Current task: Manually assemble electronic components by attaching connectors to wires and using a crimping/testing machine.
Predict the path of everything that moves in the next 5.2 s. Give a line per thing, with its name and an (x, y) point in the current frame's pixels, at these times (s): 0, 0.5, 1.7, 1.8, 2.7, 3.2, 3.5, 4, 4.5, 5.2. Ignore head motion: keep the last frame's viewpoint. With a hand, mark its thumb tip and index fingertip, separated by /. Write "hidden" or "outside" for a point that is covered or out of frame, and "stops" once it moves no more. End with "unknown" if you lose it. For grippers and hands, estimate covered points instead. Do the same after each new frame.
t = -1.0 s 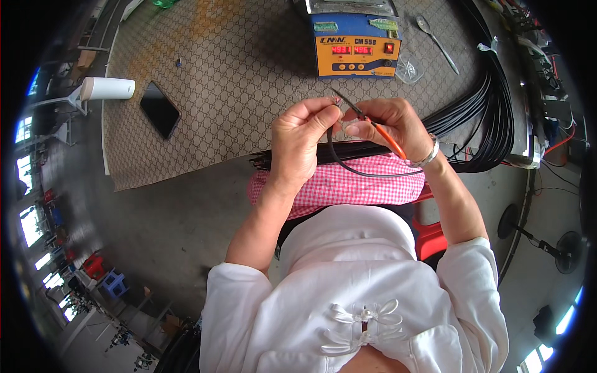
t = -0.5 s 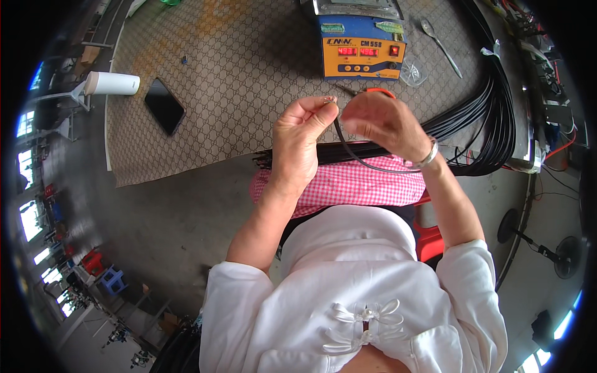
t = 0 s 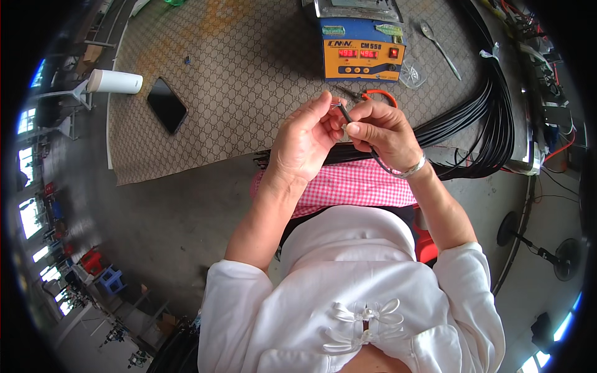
single black cable: (375, 156) (373, 156) (379, 157) (379, 157) (385, 161) (388, 154) (404, 153) (418, 145) (432, 100) (437, 90)
left hand: (318, 93)/(339, 101) (320, 94)/(341, 99) (322, 91)/(342, 101) (322, 92)/(340, 99) (330, 101)/(335, 98) (321, 90)/(330, 89) (327, 83)/(334, 81) (321, 71)/(336, 70) (317, 90)/(324, 88) (318, 94)/(325, 92)
right hand: (354, 124)/(351, 124) (352, 121)/(351, 122) (354, 123)/(355, 122) (353, 124)/(356, 121) (355, 110)/(363, 107) (359, 112)/(358, 111) (368, 93)/(372, 86) (379, 69)/(379, 65) (387, 3)/(388, 3) outside

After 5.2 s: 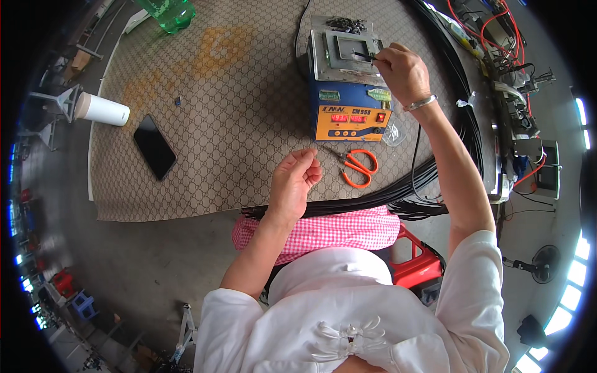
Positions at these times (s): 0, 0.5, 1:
single black cable: (416, 149) (434, 151) (433, 150)
right hand: (381, 58)/(380, 58) (379, 46)/(379, 47) (374, 47)/(372, 46)

